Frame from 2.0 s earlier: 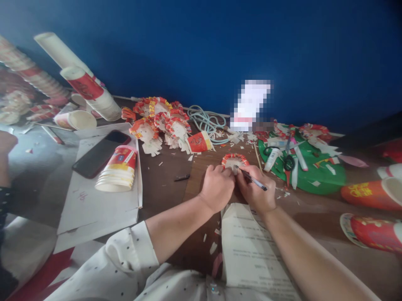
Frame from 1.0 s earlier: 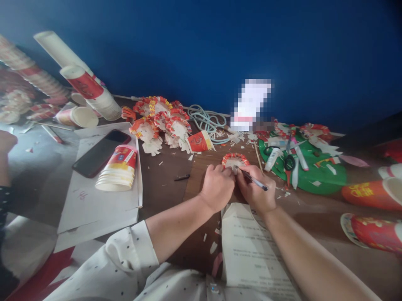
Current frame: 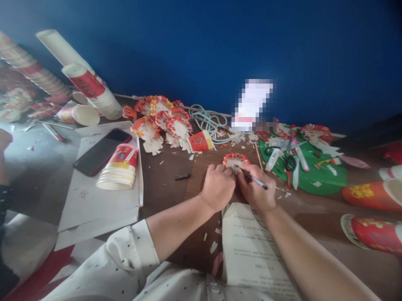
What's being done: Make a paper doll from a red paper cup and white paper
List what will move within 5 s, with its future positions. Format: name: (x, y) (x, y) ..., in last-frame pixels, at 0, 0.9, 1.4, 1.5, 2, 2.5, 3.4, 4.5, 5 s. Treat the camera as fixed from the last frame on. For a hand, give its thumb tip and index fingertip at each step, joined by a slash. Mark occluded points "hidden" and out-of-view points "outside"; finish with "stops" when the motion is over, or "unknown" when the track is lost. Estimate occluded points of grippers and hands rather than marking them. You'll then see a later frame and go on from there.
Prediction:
black and white pen: (252, 177) (262, 180) (264, 182) (262, 181) (256, 181) (256, 179) (256, 179) (254, 177) (253, 177)
right hand: (239, 171)/(241, 167) (246, 172)/(248, 166) (247, 173)/(249, 167) (246, 174)/(248, 167) (240, 175)/(242, 170) (242, 173)/(243, 168) stops

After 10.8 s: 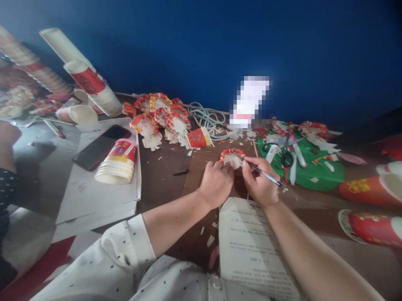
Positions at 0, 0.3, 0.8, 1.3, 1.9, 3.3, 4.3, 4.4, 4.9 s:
black and white pen: (262, 172) (262, 172) (267, 174) (264, 175) (259, 175) (256, 181) (252, 178) stops
left hand: (230, 176)/(231, 169) (231, 176)/(234, 168) (230, 173)/(228, 173) (229, 176)/(230, 172) (230, 175)/(229, 174) stops
right hand: (245, 164)/(245, 158) (245, 164)/(245, 158) (249, 166)/(249, 161) (247, 169)/(247, 165) (243, 170)/(243, 165) (240, 172)/(241, 167) (237, 170)/(238, 168) stops

